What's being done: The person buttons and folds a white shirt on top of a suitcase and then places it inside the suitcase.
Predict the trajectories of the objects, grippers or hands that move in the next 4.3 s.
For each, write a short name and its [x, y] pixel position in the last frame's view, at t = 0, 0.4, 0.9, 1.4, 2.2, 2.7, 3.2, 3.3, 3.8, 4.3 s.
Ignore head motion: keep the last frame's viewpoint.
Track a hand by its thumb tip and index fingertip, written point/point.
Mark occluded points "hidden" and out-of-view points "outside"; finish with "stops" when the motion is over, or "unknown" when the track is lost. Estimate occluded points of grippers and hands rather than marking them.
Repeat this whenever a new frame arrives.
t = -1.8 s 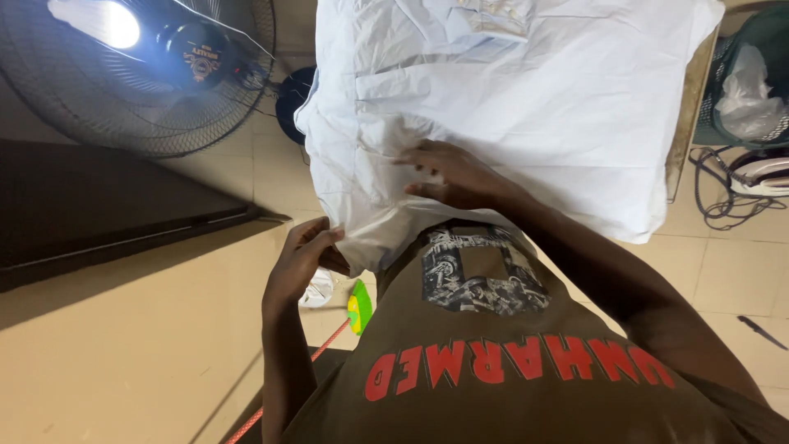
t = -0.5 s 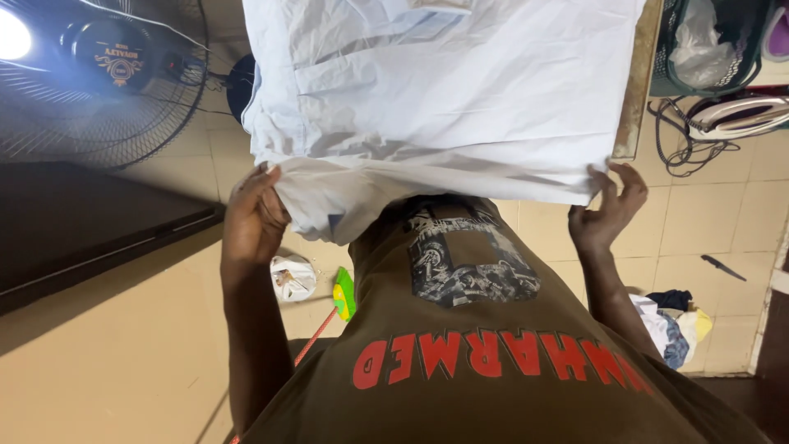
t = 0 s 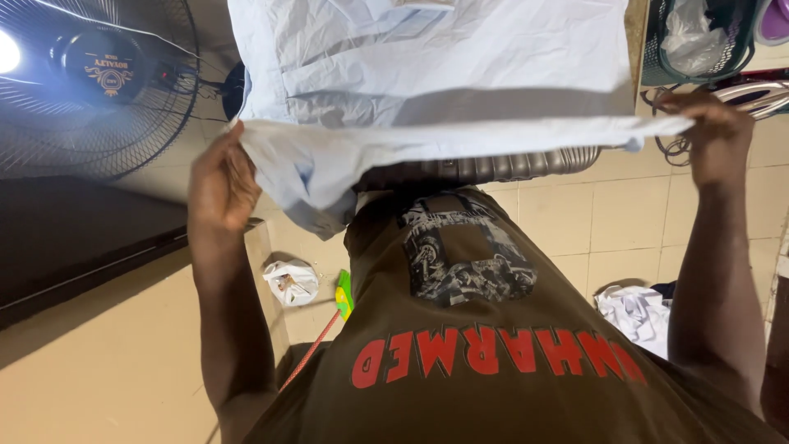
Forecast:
white long-sleeved shirt: [432, 68] [444, 54] [441, 51] [443, 57] [449, 68] [442, 71] [442, 73] [440, 75] [428, 67] [415, 63]
left hand: [234, 128]/[237, 134] [233, 55]/[237, 65] [240, 86]/[255, 78] [267, 147]/[261, 151] [263, 153]/[263, 164] [267, 159]/[261, 165] [278, 142]/[270, 134] [278, 142]/[270, 136] [284, 131]/[269, 139] [277, 131]/[262, 134]
right hand: [681, 119]/[667, 119] [651, 56]/[646, 51] [635, 80]/[659, 69] [646, 99]/[644, 101] [633, 107]/[643, 96] [632, 110]/[649, 89] [360, 202]/[368, 196] [344, 192]/[364, 194] [413, 50]/[375, 67] [564, 40]/[554, 2]

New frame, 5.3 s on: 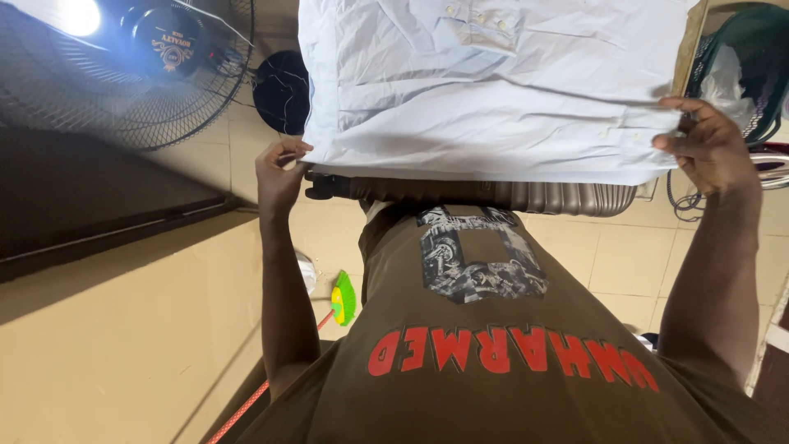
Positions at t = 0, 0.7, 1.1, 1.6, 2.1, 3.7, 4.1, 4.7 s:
white long-sleeved shirt: [493, 84] [492, 93] [492, 89] [495, 89] [490, 89] hidden [487, 105] [489, 141]
left hand: [315, 160]/[308, 149] [311, 155]/[307, 134] [470, 177]/[460, 124] [355, 143]/[315, 106] [310, 151]/[290, 129] unknown
right hand: [658, 138]/[666, 107] [651, 156]/[682, 116] [481, 161]/[503, 118] [622, 145]/[672, 120] [651, 154]/[670, 132] unknown

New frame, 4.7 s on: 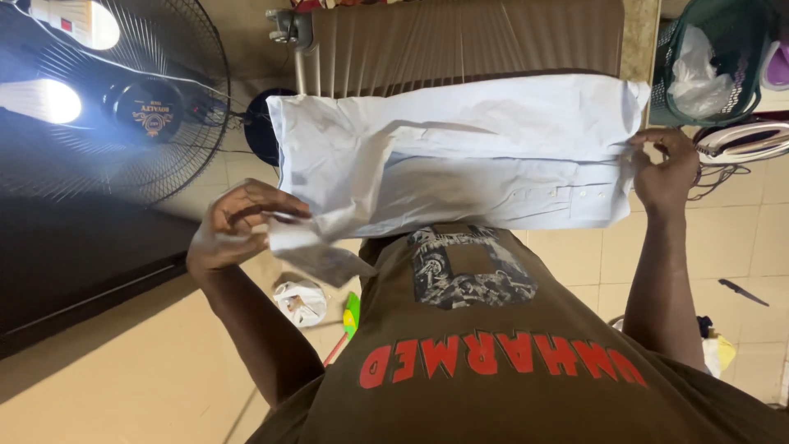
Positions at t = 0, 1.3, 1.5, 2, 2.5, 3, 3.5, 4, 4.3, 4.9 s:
left hand: [265, 231]/[276, 202] [279, 94]/[274, 79] [276, 97]/[273, 78] [275, 94]/[273, 78] [271, 93]/[272, 78] [269, 96]/[269, 78] [267, 93]/[268, 79] [273, 92]/[267, 78] stops
right hand: [640, 151]/[640, 144] [640, 73]/[633, 75] [662, 77]/[662, 85] [646, 74]/[645, 72] [682, 60]/[640, 70] [675, 85]/[686, 74] [653, 62]/[648, 52] [669, 58]/[675, 55] [646, 73]/[646, 72] [667, 71]/[651, 97]

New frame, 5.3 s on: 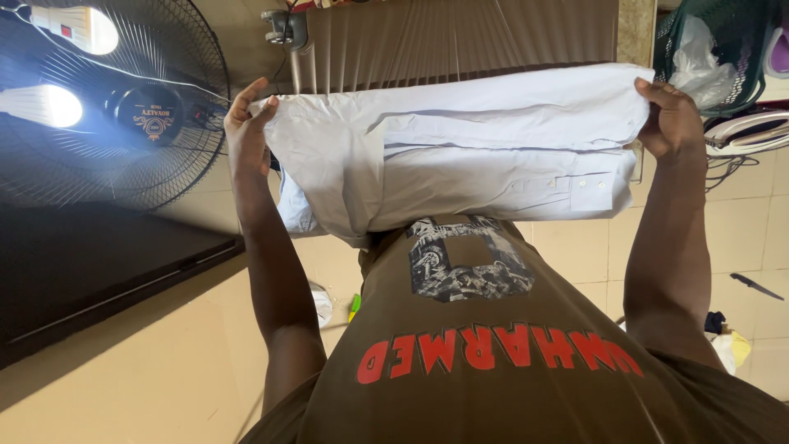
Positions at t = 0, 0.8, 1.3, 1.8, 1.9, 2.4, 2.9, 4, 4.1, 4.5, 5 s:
left hand: [276, 99]/[263, 80] [275, 103]/[257, 81] [280, 104]/[260, 81] [293, 100]/[267, 82] [288, 103]/[269, 87] [389, 136]/[385, 108] [366, 148]/[380, 133] [405, 124]/[395, 85] [381, 125]/[366, 84] [278, 106]/[266, 96] [309, 188]/[316, 218]
right hand: [645, 79]/[638, 81] [650, 63]/[650, 64] [647, 55]/[658, 56] [458, 139]/[455, 119] [464, 133]/[460, 122] [470, 148]/[471, 131] [555, 140]/[552, 127] [466, 113]/[476, 64] [496, 105]/[518, 54] [575, 81]/[608, 52] [387, 231]/[380, 214]

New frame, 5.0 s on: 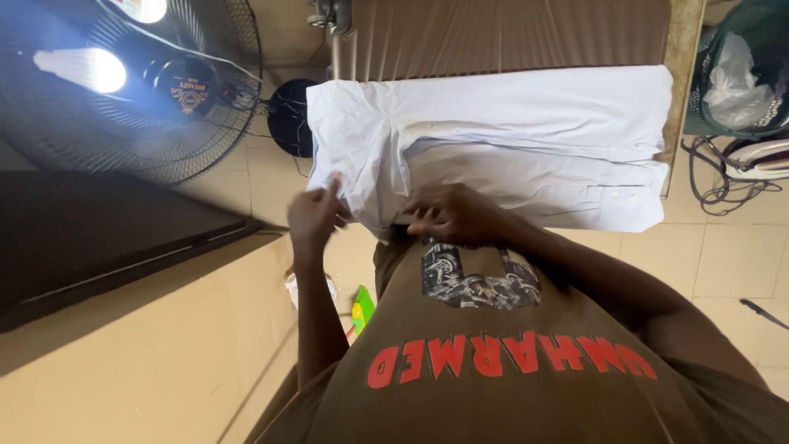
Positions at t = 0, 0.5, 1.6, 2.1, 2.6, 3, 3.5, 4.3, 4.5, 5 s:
white long-sleeved shirt: [487, 148] [470, 139] [484, 133] [472, 132] [482, 136] [476, 130] [472, 133] [472, 136] [469, 136] [477, 137]
left hand: [340, 179]/[342, 209] [376, 214]/[372, 233] [392, 151]/[395, 96] [352, 155]/[379, 134] [439, 119]/[454, 108] [368, 102]/[366, 105] [332, 77]/[328, 73] [335, 65]/[324, 69] [337, 70]/[324, 72] [443, 107]/[440, 78]
right hand: [417, 230]/[409, 212] [395, 253]/[390, 231] [537, 235]/[507, 140] [587, 270]/[551, 237] [484, 242]/[441, 226] [574, 56]/[573, 21] [612, 86]/[621, 47] [624, 86]/[651, 50] [620, 95]/[650, 59] [638, 81]/[670, 49]

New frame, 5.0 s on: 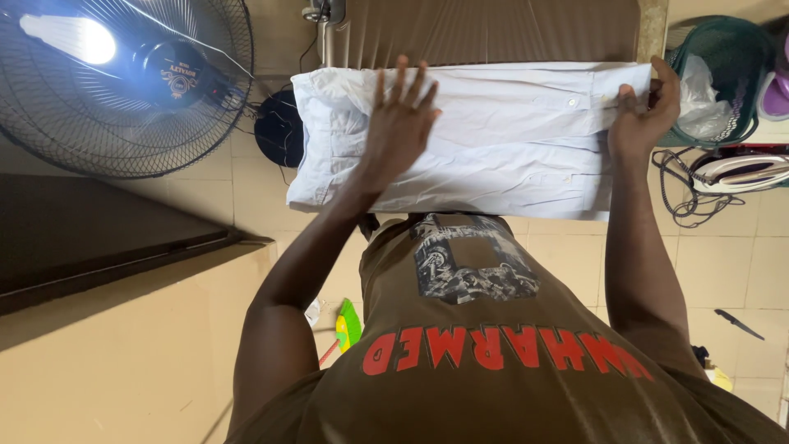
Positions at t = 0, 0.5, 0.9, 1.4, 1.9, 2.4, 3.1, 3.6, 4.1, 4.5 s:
white long-sleeved shirt: [469, 139] [475, 139] [473, 142] [473, 145] [466, 149] [462, 147] [480, 150] [484, 158] [486, 153] [490, 150]
left hand: [436, 109]/[433, 82] [450, 128]/[439, 84] [454, 124]/[442, 79] [395, 118]/[362, 75] [298, 131]/[301, 142] [276, 141]/[282, 141] [442, 164]/[429, 126] [575, 91]/[613, 70] [596, 95]/[641, 88] [595, 93]/[614, 99]
right hand: [621, 89]/[651, 60] [628, 96]/[654, 64] [460, 122]/[474, 82] [556, 110]/[597, 73] [659, 160]/[623, 160] [636, 169]/[626, 166] [628, 159]/[631, 153] [598, 209]/[613, 197] [591, 216]/[607, 202] [587, 226]/[593, 197]

